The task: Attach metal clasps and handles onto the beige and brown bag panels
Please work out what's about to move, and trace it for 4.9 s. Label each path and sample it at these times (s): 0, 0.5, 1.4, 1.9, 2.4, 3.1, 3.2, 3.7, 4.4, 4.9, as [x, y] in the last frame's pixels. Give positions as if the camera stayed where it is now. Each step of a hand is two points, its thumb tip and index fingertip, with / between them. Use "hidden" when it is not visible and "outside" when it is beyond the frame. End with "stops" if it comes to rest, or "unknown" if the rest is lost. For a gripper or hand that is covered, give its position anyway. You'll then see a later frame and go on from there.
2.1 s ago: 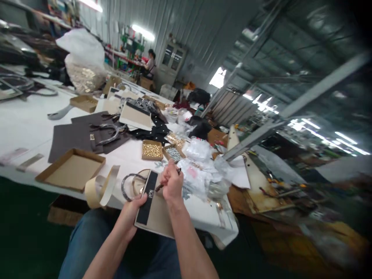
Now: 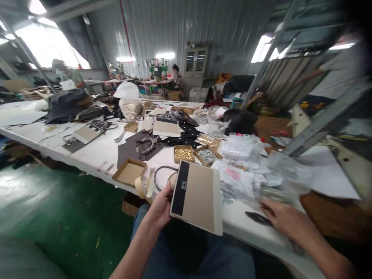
brown and beige bag panel with handle: [196, 197] [203, 200] [213, 198] [219, 196] [210, 210] [195, 213] [195, 214] [186, 215] [182, 224] [180, 213]
black metal hand tool: [264, 222] [268, 223] [275, 226] stops

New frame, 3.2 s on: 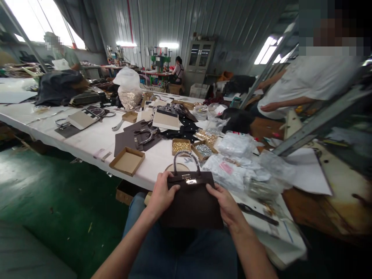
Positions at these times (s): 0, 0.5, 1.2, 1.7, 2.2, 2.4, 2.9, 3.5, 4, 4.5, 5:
brown and beige bag panel with handle: [191, 200] [182, 200] [178, 208] [177, 198] [178, 190] [178, 190] [177, 187] [177, 187] [177, 189] [173, 194] [171, 196]
small gold strap clasp: hidden hidden hidden hidden [209, 183] [214, 192] [212, 197] [212, 197] [195, 188] [170, 176] [169, 178]
left hand: [176, 186]/[174, 176] [168, 175]/[166, 176] [170, 176]/[173, 173] [164, 174]/[170, 174] [158, 170]/[163, 170] [158, 170]/[162, 171] [155, 168]/[160, 170] [157, 169]/[163, 171] [160, 171]/[167, 174] [158, 172]/[169, 173] [158, 174]/[168, 179]
right hand: [206, 184]/[202, 182] [225, 183]/[229, 172] [178, 186]/[176, 184] [180, 181]/[180, 176] [209, 184]/[209, 179] [215, 194]/[213, 188] [214, 201]/[212, 195] [212, 200]/[211, 195] [198, 187]/[201, 181] [171, 177]/[173, 172] [170, 180]/[170, 176]

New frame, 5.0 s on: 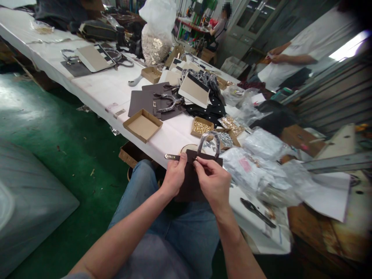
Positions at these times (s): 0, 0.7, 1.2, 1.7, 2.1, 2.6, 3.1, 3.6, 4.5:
brown and beige bag panel with handle: [194, 178] [198, 185] [202, 184] [201, 181] [201, 178] [205, 183] [205, 184] [205, 181] [189, 188]
small gold strap clasp: [195, 159] [194, 162] [189, 162] [186, 162] [183, 161] [186, 163] [187, 163] hidden hidden
small gold strap clasp: hidden hidden hidden hidden hidden [292, 209] [286, 199] [250, 186] [213, 167]
left hand: [185, 152]/[192, 159] [189, 160]/[195, 167] [194, 163]/[187, 158] [190, 160]/[183, 159] [188, 158]/[182, 157] [191, 160]/[184, 159] [193, 161]/[186, 160] [190, 159]/[187, 158] [181, 162]/[180, 165]
right hand: [197, 162]/[196, 158] [194, 165]/[192, 163] [218, 177]/[215, 164] [279, 212]/[277, 214] [275, 211]/[272, 209] [294, 211]/[286, 211] [284, 201]/[284, 198] [256, 190]/[251, 185] [215, 165]/[214, 164]

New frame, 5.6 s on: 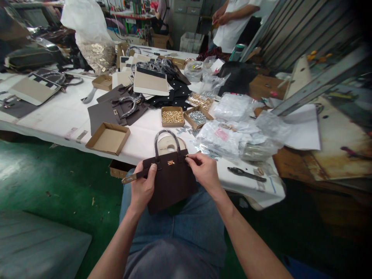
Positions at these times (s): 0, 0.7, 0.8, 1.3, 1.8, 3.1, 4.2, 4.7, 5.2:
brown and beige bag panel with handle: [170, 181] [178, 181] [181, 182] [188, 190] [201, 201] [179, 185] [170, 199] [196, 189] [183, 200]
left hand: [155, 164]/[155, 164] [168, 178]/[165, 168] [170, 181]/[169, 169] [177, 188]/[178, 177] [184, 200]/[182, 185] unknown
right hand: [188, 158]/[187, 157] [187, 159]/[185, 162] [187, 159]/[184, 162] [197, 161]/[200, 151] [226, 181]/[217, 166] [198, 167]/[196, 168] unknown

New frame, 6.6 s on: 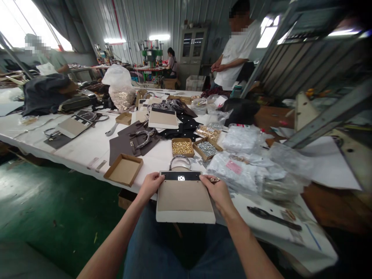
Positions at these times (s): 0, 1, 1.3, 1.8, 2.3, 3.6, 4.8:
brown and beige bag panel with handle: [184, 197] [182, 197] [181, 196] [182, 197] [173, 199] [176, 200] [177, 200]
small silver backing plate: hidden [223, 190] [224, 191] [216, 179] [163, 176] [162, 180] [164, 181]
left hand: [165, 175]/[162, 182] [165, 175]/[162, 182] [164, 175]/[162, 182] [164, 175]/[161, 182] [160, 181]/[160, 182] [163, 183]/[165, 184] [165, 181]/[168, 182]
right hand: [201, 175]/[201, 178] [223, 189]/[226, 189] [226, 191]/[226, 188] [213, 179]/[213, 177] [162, 176]/[163, 174] [163, 177]/[163, 178] [164, 182]/[166, 179]

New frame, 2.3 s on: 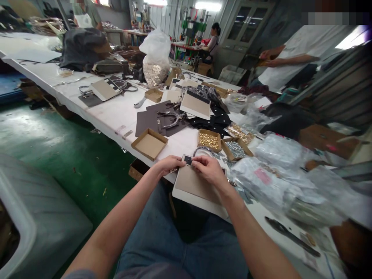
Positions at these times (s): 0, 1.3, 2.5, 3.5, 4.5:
left hand: [190, 166]/[186, 166] [191, 168]/[191, 170] stops

